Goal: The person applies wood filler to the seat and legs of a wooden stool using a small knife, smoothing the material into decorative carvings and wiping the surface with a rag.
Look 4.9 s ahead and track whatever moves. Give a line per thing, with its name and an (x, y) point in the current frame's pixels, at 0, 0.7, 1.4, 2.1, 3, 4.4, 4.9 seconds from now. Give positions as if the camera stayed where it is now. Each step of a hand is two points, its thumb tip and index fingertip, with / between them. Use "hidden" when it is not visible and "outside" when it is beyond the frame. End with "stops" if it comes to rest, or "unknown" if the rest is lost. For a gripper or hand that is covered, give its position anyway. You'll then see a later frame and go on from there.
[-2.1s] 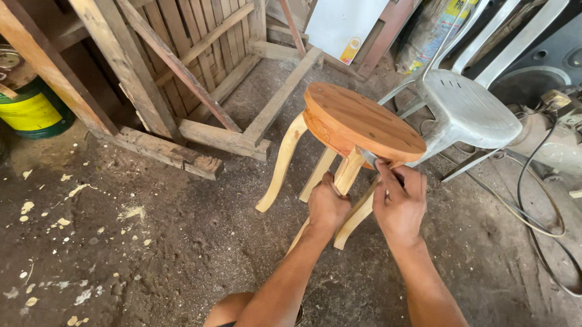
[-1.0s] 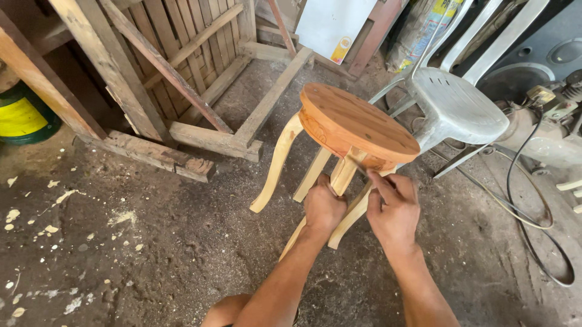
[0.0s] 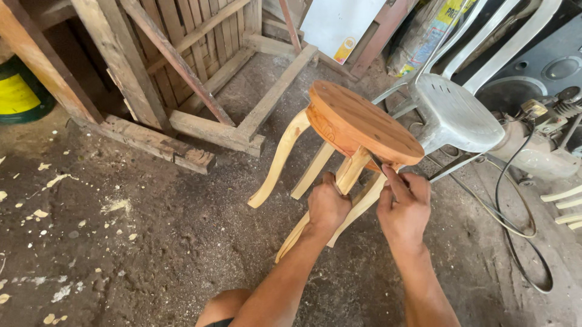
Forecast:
round wooden stool: (351, 141) (350, 141) (350, 141) (329, 149) (317, 142) (319, 138) (319, 137)
small black-handled knife: (384, 169) (376, 171) (385, 167) (398, 223) (369, 235) (378, 171) (378, 168)
left hand: (344, 196)/(335, 183) (345, 194)/(335, 184) (344, 194)/(335, 182) (302, 190)/(297, 177) (289, 183)/(282, 165) (292, 178)/(283, 170) (293, 177)/(284, 168)
right hand: (386, 187)/(381, 169) (383, 189)/(376, 168) (385, 184)/(379, 166) (401, 229)/(401, 221) (371, 241)/(372, 232) (382, 177)/(382, 169) (381, 171)/(381, 163)

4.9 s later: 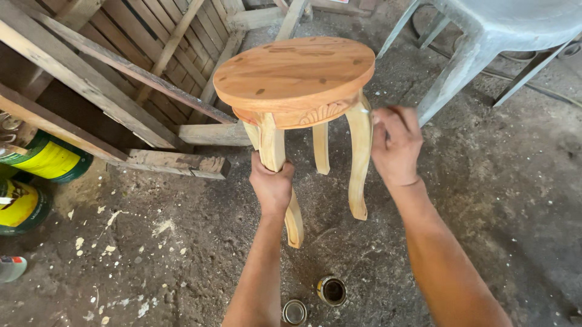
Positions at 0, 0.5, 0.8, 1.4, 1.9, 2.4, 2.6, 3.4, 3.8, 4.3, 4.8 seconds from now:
round wooden stool: (300, 105) (300, 111) (297, 113) (298, 124) (332, 147) (341, 149) (343, 149) (314, 128) (307, 121) (303, 116) (302, 113)
small black-handled knife: (375, 116) (390, 132) (379, 117) (387, 127) (401, 183) (459, 226) (556, 218) (473, 216) (398, 215) (326, 150) (315, 143)
left hand: (287, 161)/(275, 155) (287, 161)/(276, 156) (286, 163)/(277, 155) (291, 174)/(279, 167) (301, 196)/(285, 186) (294, 183)/(271, 174) (357, 230)/(324, 206) (319, 194)/(314, 188) (309, 189)/(306, 178) (309, 181)/(297, 169) (309, 181)/(295, 168)
right hand: (382, 118)/(376, 110) (382, 140)/(394, 125) (371, 127)/(378, 106) (392, 120)/(383, 119) (409, 176)/(400, 173) (476, 218)/(457, 215) outside/(561, 211) (469, 219)/(471, 217) (403, 221)/(403, 211) (339, 159)/(324, 146) (335, 160)/(314, 145)

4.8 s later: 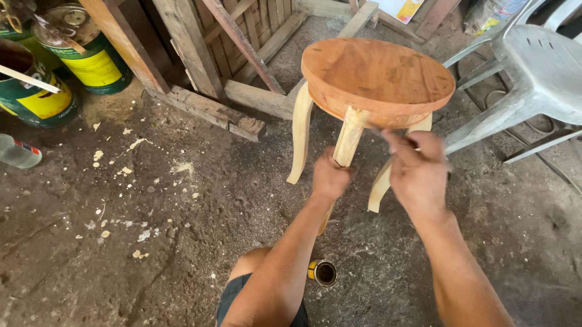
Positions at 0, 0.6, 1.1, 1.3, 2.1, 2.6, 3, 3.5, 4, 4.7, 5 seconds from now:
round wooden stool: (371, 107) (374, 106) (367, 108) (366, 108) (380, 111) (383, 110) (384, 114) (384, 116) (384, 115) (389, 117) (389, 117)
small black-handled knife: (389, 134) (393, 139) (381, 234) (379, 241) (370, 271) (445, 177) (427, 154) (410, 159) (411, 141) (466, 148) (473, 135)
left hand: (353, 169)/(343, 154) (330, 139)/(353, 152) (354, 153)/(343, 155) (356, 155)/(341, 152) (346, 157)/(341, 152) (340, 150)/(322, 147) (345, 152)/(325, 147) (345, 154)/(326, 149) (343, 155)/(327, 148) (351, 154)/(331, 149) (350, 154)/(331, 150)
right hand: (400, 154)/(389, 134) (403, 151)/(393, 137) (383, 240)/(380, 231) (364, 278)/(356, 268) (381, 277)/(379, 269) (441, 182)/(447, 169) (421, 160)/(433, 142) (414, 162)/(422, 146) (406, 152)/(420, 136) (459, 155)/(458, 136) (456, 136)/(458, 124)

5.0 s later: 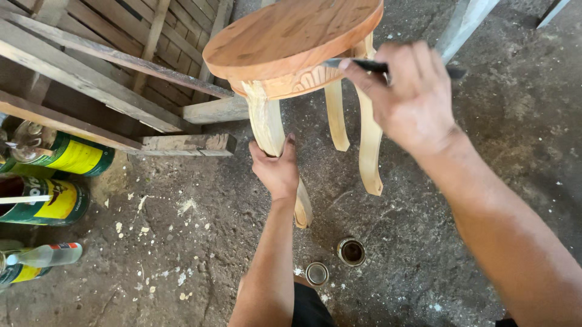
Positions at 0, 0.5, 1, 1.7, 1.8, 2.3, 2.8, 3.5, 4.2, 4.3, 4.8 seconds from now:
small black-handled knife: (371, 65) (392, 98) (343, 126) (404, 47) (410, 44) (394, 83) (352, 117) (328, 106) (341, 95) (336, 120) (356, 112)
left hand: (290, 134)/(272, 139) (290, 136)/(270, 139) (290, 138)/(271, 142) (289, 138)/(271, 140) (289, 137)/(272, 139) (288, 137)/(270, 139) (289, 137)/(270, 139) (288, 137)/(264, 135) (289, 139)/(262, 132) (288, 138)/(263, 133) (289, 139)/(269, 138)
right hand: (356, 75)/(346, 63) (394, 101)/(394, 76) (339, 138)/(338, 108) (395, 60)/(378, 52) (408, 52)/(385, 44) (400, 100)/(396, 73) (343, 126)/(350, 98) (319, 110)/(337, 81) (332, 108)/(344, 82) (333, 118)/(340, 90) (351, 134)/(355, 104)

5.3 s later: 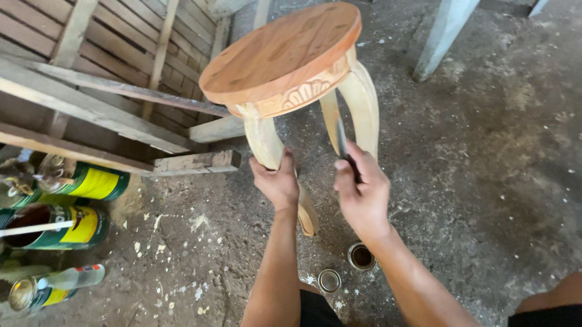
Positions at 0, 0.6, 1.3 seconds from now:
small black-handled knife: (346, 154) (314, 162) (289, 156)
left hand: (287, 148)/(270, 152) (257, 156)/(269, 150) (245, 168)/(269, 153)
right hand: (342, 163)/(342, 142) (318, 170)/(311, 150) (291, 165)/(286, 147)

